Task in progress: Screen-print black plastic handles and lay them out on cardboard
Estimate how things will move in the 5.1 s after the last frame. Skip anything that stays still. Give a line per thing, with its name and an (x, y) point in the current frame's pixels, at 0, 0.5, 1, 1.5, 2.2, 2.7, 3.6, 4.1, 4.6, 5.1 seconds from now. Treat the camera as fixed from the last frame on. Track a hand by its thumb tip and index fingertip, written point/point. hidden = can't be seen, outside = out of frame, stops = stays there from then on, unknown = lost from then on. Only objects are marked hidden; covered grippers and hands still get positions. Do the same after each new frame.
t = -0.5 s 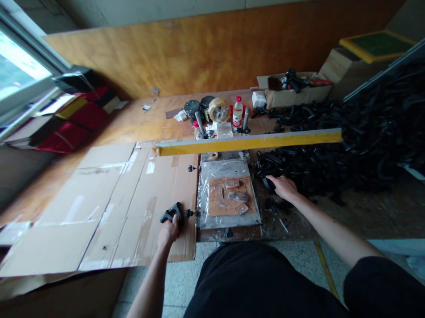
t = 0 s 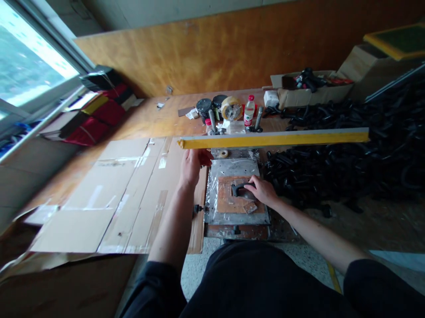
screen printing frame: (272, 140) (247, 189) (245, 188) (245, 188) (245, 188) (245, 188) (251, 188) (247, 188) (247, 188) (278, 137)
small ink squeegee: (237, 127) (237, 127) (243, 198) (236, 170) (238, 128) (238, 128) (238, 128) (240, 196) (243, 192) (236, 127)
black plastic handle: (240, 187) hidden hidden hidden (236, 187) (173, 219) stops
left hand: (193, 144)/(206, 153) (217, 191)/(214, 184) (218, 194)/(216, 187) (218, 192)/(215, 184) (231, 184)/(238, 191) (177, 213)/(182, 223) (211, 187)/(215, 183) (219, 195)/(217, 190) (218, 194)/(216, 188) (191, 150)/(205, 147)
right hand: (247, 186)/(250, 185) (267, 161)/(267, 153) (247, 194)/(244, 197) (238, 177)/(234, 170) (240, 192)/(243, 191) (278, 183)/(277, 180) (271, 166)/(268, 162) (243, 192)/(240, 195) (240, 191)/(236, 190) (261, 168)/(264, 170)

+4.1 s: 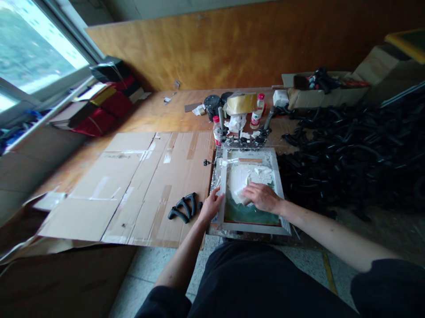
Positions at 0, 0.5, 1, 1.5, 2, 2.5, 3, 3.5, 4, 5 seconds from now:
screen printing frame: (252, 189) (252, 189) (295, 139) (283, 142) (283, 142) (271, 173) (253, 190) (253, 190) (267, 180) (287, 144)
small ink squeegee: (246, 197) (249, 193) (245, 126) (245, 126) (245, 126) (245, 126) (243, 174) (245, 200) (245, 140) (245, 140)
black plastic handle: hidden hidden (247, 190) (205, 209) (179, 214) (173, 222) stops
black plastic handle: hidden hidden hidden hidden (266, 188) hidden hidden hidden hidden (170, 230)
left hand: (224, 194)/(221, 189) (223, 193)/(220, 187) (202, 147)/(215, 145) (200, 206)/(208, 209) (190, 197)/(187, 211) (205, 163)/(221, 166) (224, 197)/(220, 189) (223, 196)/(219, 189) (203, 166)/(218, 168) (175, 222)/(185, 227)
right hand: (249, 193)/(246, 196) (246, 192)/(242, 190) (268, 170)/(271, 172) (263, 203)/(263, 206) (272, 193)/(267, 187) unknown

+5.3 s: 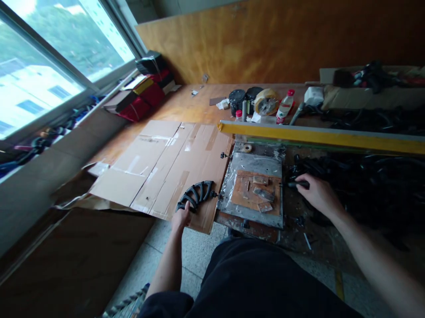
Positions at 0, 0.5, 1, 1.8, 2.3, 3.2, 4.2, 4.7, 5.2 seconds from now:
screen printing frame: (322, 139) (322, 139) (322, 139) (322, 139) (322, 139) (290, 176) (265, 187) (289, 170) (311, 144)
small ink squeegee: (266, 136) (266, 136) (266, 136) (266, 136) (266, 136) (266, 136) (258, 198) (267, 125) (267, 125)
black plastic handle: (209, 188) (210, 187) (200, 175) (198, 125) stops
black plastic handle: (201, 191) (203, 188) (195, 174) (195, 125) stops
black plastic handle: (195, 194) (195, 191) (185, 173) (189, 123) stops
black plastic handle: (189, 200) (188, 196) (176, 173) (183, 123) (185, 127) stops
black plastic handle: (183, 206) (183, 205) (176, 182) (180, 126) stops
black plastic handle: (298, 184) (257, 186) (258, 185) (258, 185) (258, 185) hidden hidden hidden (240, 193)
left hand: (190, 201)/(190, 212) (210, 196)/(200, 193) (199, 183)/(193, 178) (195, 129)/(192, 126) (192, 144)/(189, 140) (230, 155)/(239, 160) (237, 186)/(234, 179) (222, 149)/(237, 155) (248, 188)/(255, 199)
right hand: (299, 186)/(295, 181) (265, 189)/(258, 186) (213, 186)/(211, 185) (206, 187)/(198, 176) (199, 186)/(199, 176) (312, 170)/(305, 169) (260, 195)/(255, 195) (310, 139)/(305, 141) (253, 193)/(253, 194)

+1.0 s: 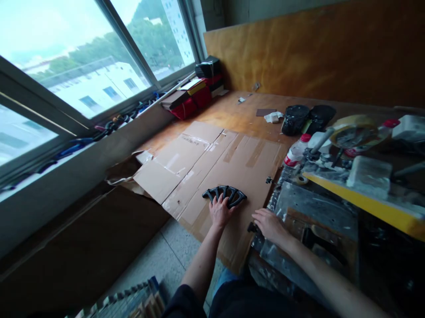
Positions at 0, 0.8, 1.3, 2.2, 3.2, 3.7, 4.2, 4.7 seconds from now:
screen printing frame: (365, 201) (365, 201) (365, 201) (375, 256) (349, 265) outside outside outside
small ink squeegee: (369, 177) (369, 177) (369, 177) (369, 177) (330, 275) (361, 170) stops
black plastic handle: (238, 198) (243, 137) stops
black plastic handle: (232, 194) (238, 136) stops
black plastic handle: (224, 193) (233, 133) stops
black plastic handle: (217, 193) (228, 133) (228, 136) stops
black plastic handle: (209, 195) (223, 134) stops
black plastic handle: (321, 245) (321, 245) (321, 245) hidden hidden hidden (303, 256) hidden
left hand: (235, 207)/(229, 198) (239, 141)/(236, 137) (233, 158)/(230, 152) (325, 219)/(321, 218) (293, 239)/(285, 221) (316, 207)/(323, 212) (323, 260)/(326, 275) unknown
right hand: (256, 222)/(251, 218) (239, 211)/(233, 195) (236, 211)/(237, 199) outside (337, 274)/(327, 269) outside (322, 263)/(320, 263) outside/(420, 298)

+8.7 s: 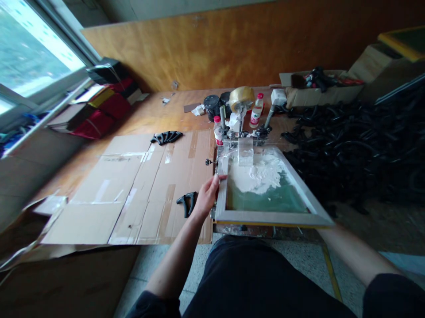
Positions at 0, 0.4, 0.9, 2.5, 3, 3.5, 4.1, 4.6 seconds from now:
screen printing frame: (264, 184) (254, 187) (254, 187) (254, 187) (254, 187) (262, 186) (255, 186) (255, 186)
small ink squeegee: (246, 153) (244, 167) (243, 191) (250, 128) (250, 128) (250, 128) (250, 197) (250, 184)
left hand: (218, 176)/(226, 176) (227, 194)/(224, 184) (227, 194)/(224, 186) unknown
right hand: (276, 172)/(275, 176) (244, 173)/(243, 169) (254, 192)/(245, 193) (295, 187)/(296, 182) (247, 189)/(250, 188) (281, 163)/(280, 161) (255, 192)/(251, 196) (249, 187)/(243, 183)

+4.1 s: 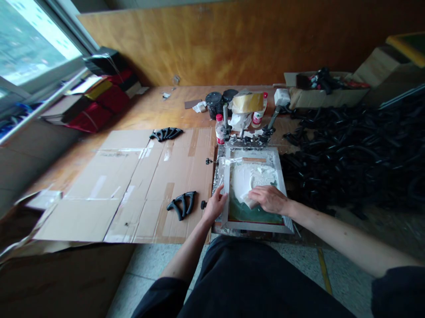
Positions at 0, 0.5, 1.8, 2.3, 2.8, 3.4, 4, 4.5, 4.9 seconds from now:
screen printing frame: (256, 189) (256, 189) (256, 189) (256, 189) (261, 190) (258, 189) (258, 189) (308, 149) (301, 146)
small ink squeegee: (251, 200) (252, 187) (251, 129) (251, 129) (251, 129) (252, 198) (248, 163) (251, 129) (251, 129)
black plastic handle: hidden hidden hidden (247, 190) hidden hidden hidden (249, 188) (214, 202)
left hand: (227, 194)/(224, 186) (227, 193)/(224, 185) (173, 211)/(180, 218) (199, 165)/(204, 169) (223, 186)/(225, 181) (226, 195)/(223, 188) (226, 191)/(222, 182) (218, 154)/(228, 153) (217, 199)/(222, 204)
right hand: (257, 195)/(252, 199) (250, 190)/(244, 186) (296, 191)/(290, 191) (250, 190)/(244, 187) unknown

